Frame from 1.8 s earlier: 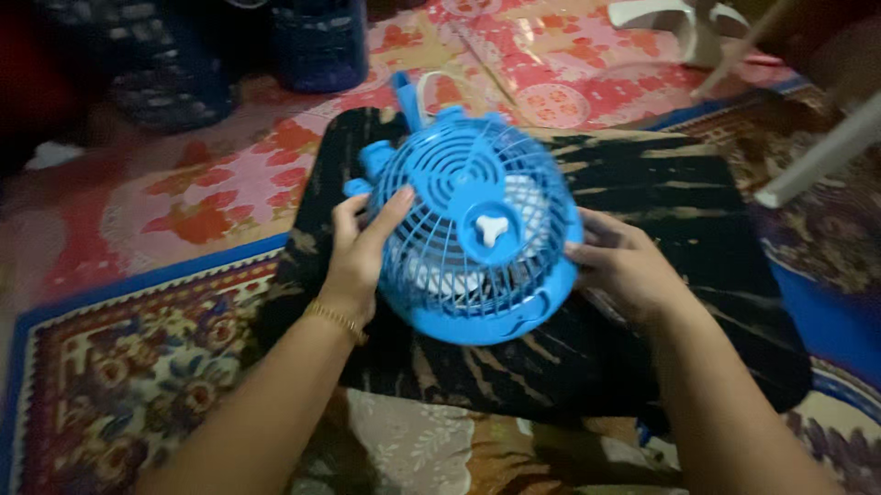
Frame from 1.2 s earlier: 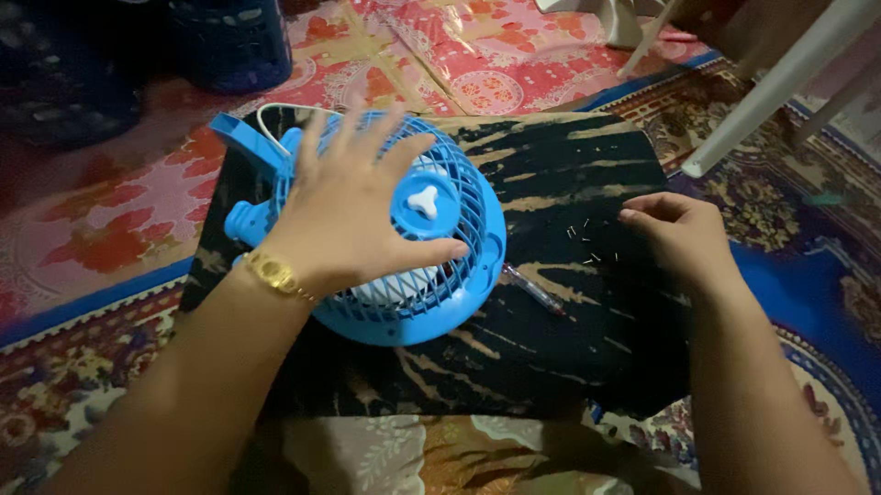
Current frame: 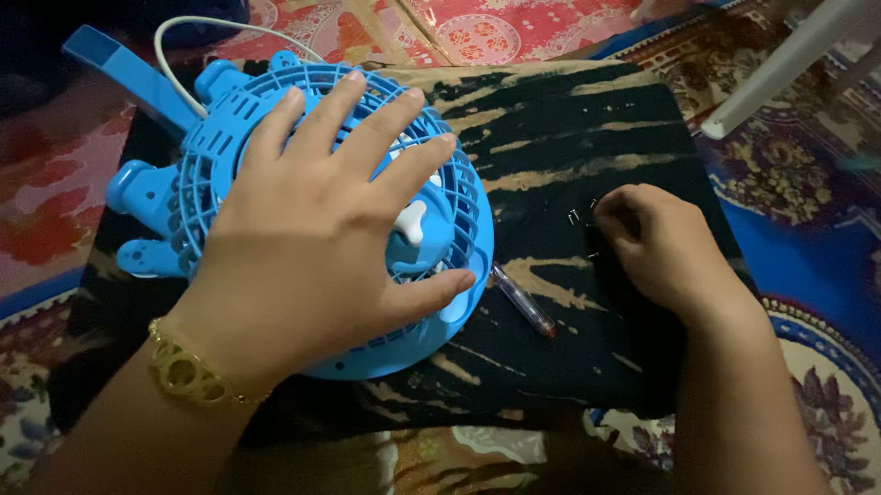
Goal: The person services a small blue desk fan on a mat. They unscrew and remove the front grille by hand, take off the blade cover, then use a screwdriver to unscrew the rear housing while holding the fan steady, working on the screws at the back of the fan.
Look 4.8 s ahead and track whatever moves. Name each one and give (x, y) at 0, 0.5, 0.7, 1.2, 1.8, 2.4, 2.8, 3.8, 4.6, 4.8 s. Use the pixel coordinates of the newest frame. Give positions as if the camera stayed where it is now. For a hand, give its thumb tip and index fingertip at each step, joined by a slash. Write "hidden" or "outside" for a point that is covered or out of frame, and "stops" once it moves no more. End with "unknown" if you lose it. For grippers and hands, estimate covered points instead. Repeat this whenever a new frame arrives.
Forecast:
small metal screw: (595, 205) (526, 244) (494, 261) hidden hidden (495, 269) hidden hidden hidden hidden
left hand: (464, 279)/(443, 137) (466, 250)/(446, 129) (464, 253)/(448, 131) (466, 251)/(451, 132) (470, 253)/(452, 135) (470, 249)/(452, 131) (475, 252)/(454, 128) stops
right hand: (602, 228)/(598, 215) (552, 233)/(542, 226) (507, 265)/(499, 266) (482, 291)/(481, 288) (480, 289)/(484, 278) (501, 276)/(503, 274) (484, 276)/(497, 268) (470, 283)/(490, 278) (481, 278)/(476, 273) (484, 271)/(476, 269)

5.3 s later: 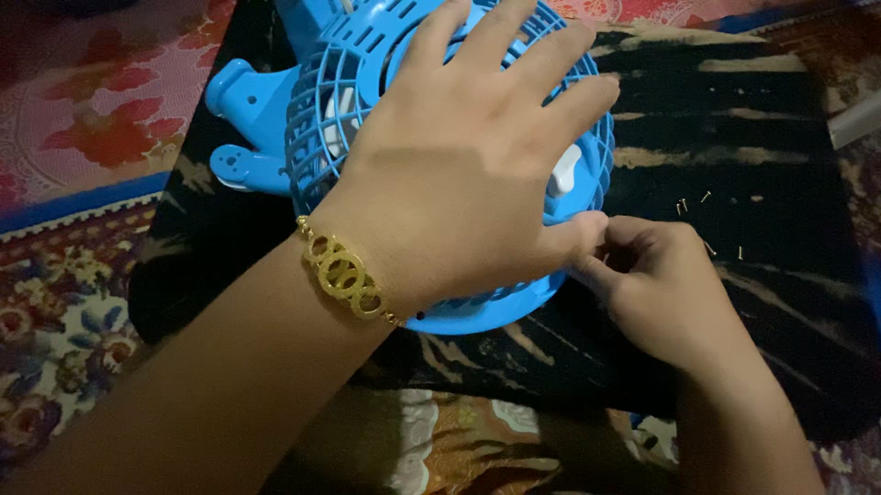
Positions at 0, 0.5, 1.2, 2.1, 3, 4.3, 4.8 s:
clear screwdriver with red cap: hidden hidden hidden (663, 233) (654, 227) (644, 219) (648, 218)
left hand: (589, 220)/(602, 72) (590, 218)/(604, 70) (586, 219)/(605, 74) (588, 190)/(555, 127) (587, 188)/(578, 93) (592, 192)/(611, 69) (594, 191)/(608, 69)
right hand: (575, 259)/(568, 255) (563, 261)/(562, 257) (600, 300)/(626, 259) (640, 242)/(661, 218) (635, 230)/(651, 208) (655, 236)/(692, 160) (683, 234)/(696, 168)

